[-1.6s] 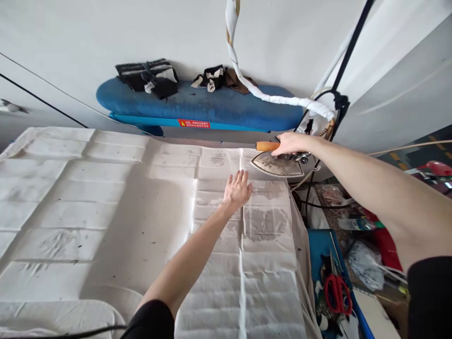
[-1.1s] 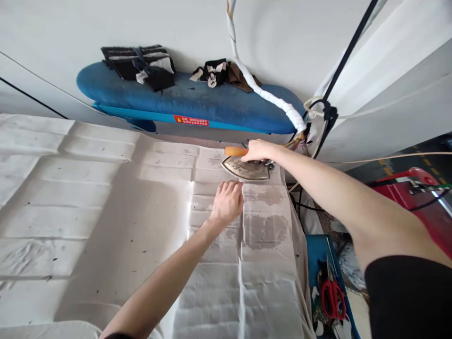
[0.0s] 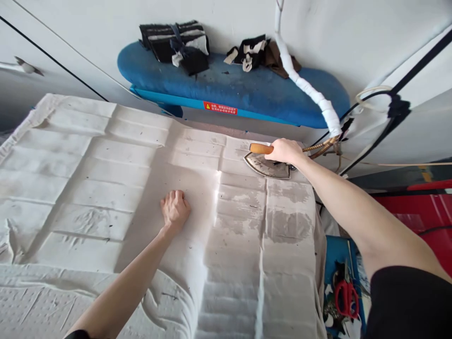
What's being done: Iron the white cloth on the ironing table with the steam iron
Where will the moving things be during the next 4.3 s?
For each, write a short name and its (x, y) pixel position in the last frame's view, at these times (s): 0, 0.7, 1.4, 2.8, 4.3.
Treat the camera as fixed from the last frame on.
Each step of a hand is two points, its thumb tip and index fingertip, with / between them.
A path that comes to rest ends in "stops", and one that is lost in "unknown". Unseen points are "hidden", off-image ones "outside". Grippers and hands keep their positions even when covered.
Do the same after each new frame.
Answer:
steam iron with wooden handle: (269, 162) (295, 165) (293, 164) (274, 146) (274, 145)
right hand: (265, 157)/(270, 154) (293, 159)/(297, 157) (293, 161)/(297, 157) (267, 140)/(275, 126) (266, 139)/(273, 135)

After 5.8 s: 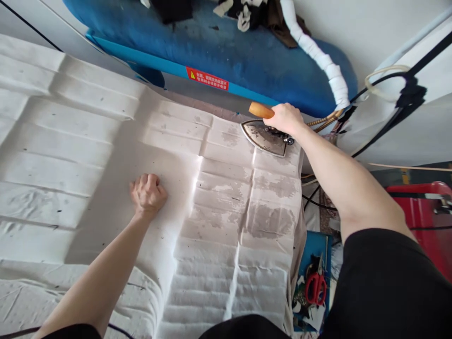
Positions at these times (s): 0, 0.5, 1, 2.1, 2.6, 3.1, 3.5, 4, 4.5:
steam iron with wooden handle: (268, 132) (292, 149) (290, 149) (265, 135) (264, 136) (266, 135) (291, 175) (281, 194) (283, 194)
white cloth: (141, 184) (141, 184) (141, 184) (141, 184) (141, 184) (141, 184) (141, 184) (141, 184) (127, 201)
left hand: (158, 187)/(159, 186) (158, 187)/(159, 185) (159, 187)/(159, 185) (158, 187)/(158, 185) (160, 189)/(159, 186) (163, 189)/(161, 186) (159, 187)/(159, 184) (158, 186)/(159, 183) (201, 183)/(204, 170)
right hand: (259, 123)/(267, 119) (291, 142)/(296, 135) (289, 143)/(296, 140) (259, 126)/(267, 117) (256, 128)/(266, 123) (259, 129)/(265, 117) (288, 169)/(290, 138) (281, 192)/(286, 167) (281, 191)/(285, 183)

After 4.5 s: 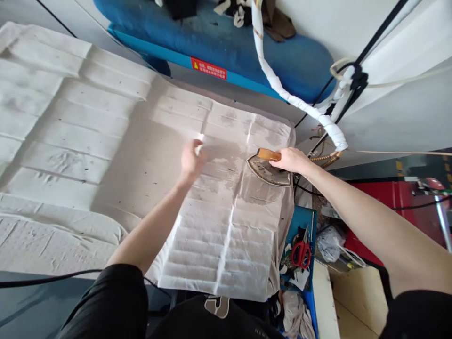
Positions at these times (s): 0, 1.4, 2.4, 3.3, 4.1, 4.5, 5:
steam iron with wooden handle: (271, 167) (272, 165) (277, 168) (277, 169) (278, 169) (255, 152) (249, 154)
left hand: (201, 153)/(204, 144) (166, 169)/(165, 161) (167, 170)/(166, 162) (167, 169)/(166, 162) (168, 170)/(169, 161) (168, 169)/(168, 162) (172, 171)/(170, 160)
right hand: (269, 163)/(274, 158) (271, 162)/(277, 159) (282, 165)/(284, 162) (280, 165)/(285, 163) (279, 165)/(285, 164) (256, 147)/(263, 144) (240, 145)/(250, 135)

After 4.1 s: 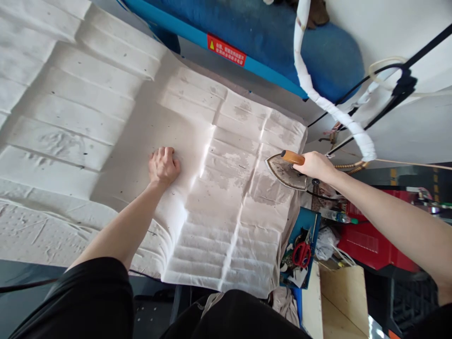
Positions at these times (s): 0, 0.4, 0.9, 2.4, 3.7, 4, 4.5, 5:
steam iron with wooden handle: (290, 169) (270, 150) (263, 151) (262, 151) (288, 163) stops
right hand: (292, 166)/(297, 165) (272, 145)/(279, 143) (255, 142)/(265, 131) (254, 144)/(262, 141) (285, 157)/(293, 155) (288, 162)/(296, 160) (293, 160)/(295, 159) (292, 160)/(301, 163)

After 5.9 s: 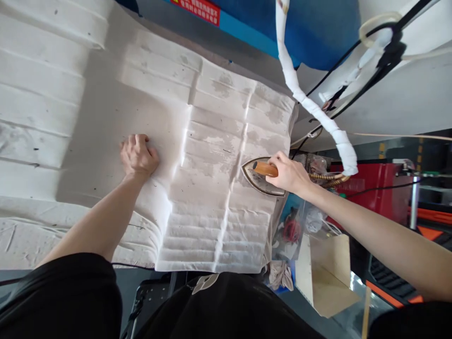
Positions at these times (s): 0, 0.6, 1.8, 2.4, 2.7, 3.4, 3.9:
steam iron with wooden handle: (266, 175) (270, 176) (112, 240) (75, 239) (95, 236) (95, 236) hidden
white cloth: (131, 137) (131, 137) (37, 147) outside outside stops
left hand: (152, 152)/(148, 140) (154, 150)/(154, 143) (32, 235)/(32, 236) outside/(0, 251) outside/(22, 290) outside outside
right hand: (268, 176)/(269, 167) (270, 176)/(270, 158) (53, 275)/(66, 240) (4, 279)/(21, 239) outside outside outside

